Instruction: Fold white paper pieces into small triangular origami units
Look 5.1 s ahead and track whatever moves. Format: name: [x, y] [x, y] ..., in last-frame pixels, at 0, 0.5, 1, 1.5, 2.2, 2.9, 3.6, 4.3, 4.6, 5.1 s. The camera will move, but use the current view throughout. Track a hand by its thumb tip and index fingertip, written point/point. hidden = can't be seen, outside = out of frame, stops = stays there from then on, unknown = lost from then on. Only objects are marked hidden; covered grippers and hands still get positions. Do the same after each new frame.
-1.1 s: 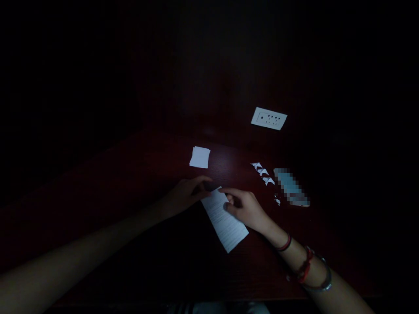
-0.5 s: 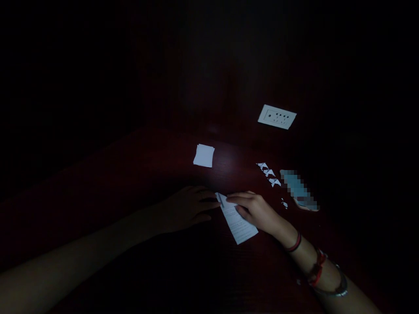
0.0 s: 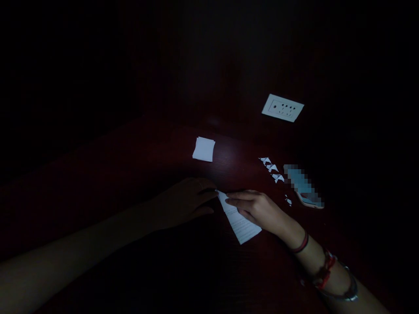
left hand: [212, 210]/[218, 197] [211, 211]/[217, 201] [214, 213]/[222, 199] [215, 218]/[223, 203] [214, 217]/[223, 202] [209, 218]/[220, 203] stops

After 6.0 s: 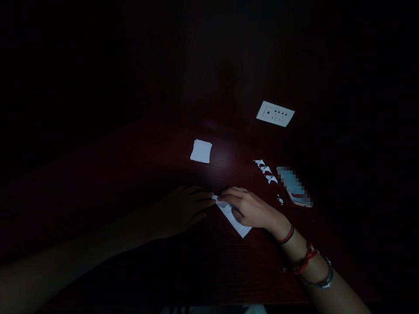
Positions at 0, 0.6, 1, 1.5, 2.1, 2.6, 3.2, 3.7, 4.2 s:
white lined paper sheet: [237, 219] [237, 219] [236, 217] [236, 215] [235, 219] [236, 222] [237, 222] [227, 216] [224, 207]
left hand: [207, 215]/[217, 202] [206, 211]/[216, 203] [204, 210]/[215, 203] [202, 209]/[215, 201] [205, 206]/[216, 200] [210, 203]/[220, 193] [216, 192]/[218, 194] [212, 185]/[213, 190] [207, 181]/[208, 187]
right hand: [237, 208]/[218, 201] [235, 205]/[218, 200] [239, 205]/[225, 203] [247, 204]/[235, 206] [249, 199]/[241, 200] [227, 204]/[229, 201] [228, 196]/[225, 195] [233, 197]/[230, 199] [239, 192]/[236, 191]

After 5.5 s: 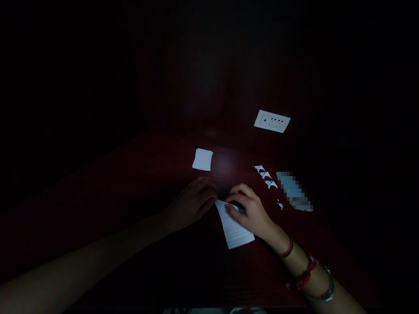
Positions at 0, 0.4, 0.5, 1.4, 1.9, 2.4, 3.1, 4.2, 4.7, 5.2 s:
white lined paper sheet: [234, 227] [230, 226] [226, 219] [228, 213] [235, 224] [231, 216] [235, 219] [229, 210] [239, 219] [231, 216]
left hand: [216, 199]/[219, 201] [213, 199]/[217, 199] [207, 192]/[211, 192] [208, 193]/[211, 193] [214, 199]/[218, 199] [209, 195]/[212, 196] [210, 195]/[215, 190] [207, 195]/[210, 196] [206, 193]/[212, 194] [218, 237]/[230, 214]
right hand: [229, 206]/[225, 205] [233, 208]/[231, 210] [238, 207]/[237, 208] [239, 202]/[236, 203] [231, 204]/[228, 204] [237, 198]/[234, 195] [236, 200]/[233, 202] [237, 200]/[235, 200] [238, 197]/[235, 200] [236, 198]/[234, 189]

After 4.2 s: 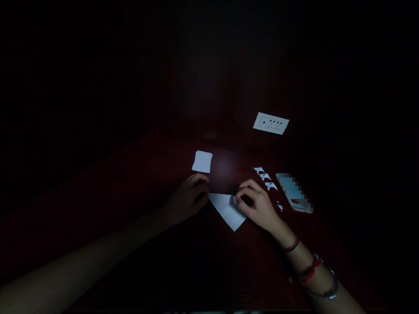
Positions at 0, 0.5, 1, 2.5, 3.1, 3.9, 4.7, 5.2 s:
white lined paper sheet: [230, 210] [240, 219] [232, 217] [217, 217] [218, 216] [218, 217] [217, 215] [220, 218]
left hand: [207, 195]/[211, 197] [207, 194]/[213, 195] [219, 239]/[231, 215] [215, 215]/[224, 206] stops
right hand: [238, 201]/[236, 201] [239, 198]/[236, 200] [236, 199]/[234, 190] [234, 214]/[228, 217] [235, 215]/[225, 213] [238, 215]/[225, 211] [243, 214]/[226, 212] [238, 206]/[222, 204]

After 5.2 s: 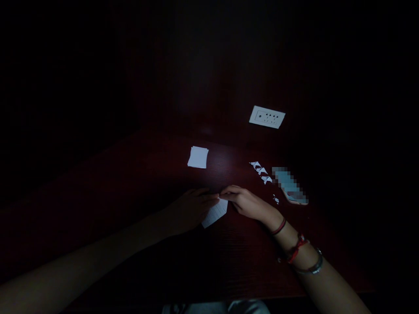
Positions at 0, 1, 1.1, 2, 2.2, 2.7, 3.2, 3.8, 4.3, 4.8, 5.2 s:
white lined paper sheet: [215, 212] [213, 211] [214, 212] [208, 220] [204, 217] [209, 217] [219, 204] [206, 215] [218, 201] [220, 203] [223, 201]
left hand: [207, 210]/[220, 202] [208, 210]/[220, 202] [210, 210]/[220, 202] [212, 200]/[215, 204] [205, 198]/[207, 202] [212, 200]/[216, 200] [204, 192]/[205, 194] [212, 197]/[213, 201] [208, 200]/[212, 195] [212, 213]/[216, 201] [216, 227]/[224, 215]
right hand: [233, 200]/[217, 198] [230, 200]/[223, 195] [227, 202]/[222, 196] [224, 203]/[223, 205] [235, 200]/[235, 203] [224, 199]/[223, 204] [236, 192]/[236, 197] [223, 201]/[223, 206] [233, 196]/[237, 203] [227, 206]/[224, 192] [229, 201]/[228, 190]

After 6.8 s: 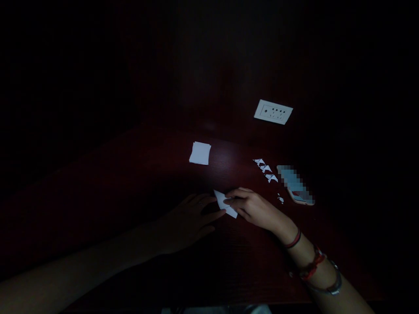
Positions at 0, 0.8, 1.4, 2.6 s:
right hand: [234, 206]/[224, 205] [234, 209]/[224, 208] [235, 209]/[223, 208] [250, 208]/[235, 206]

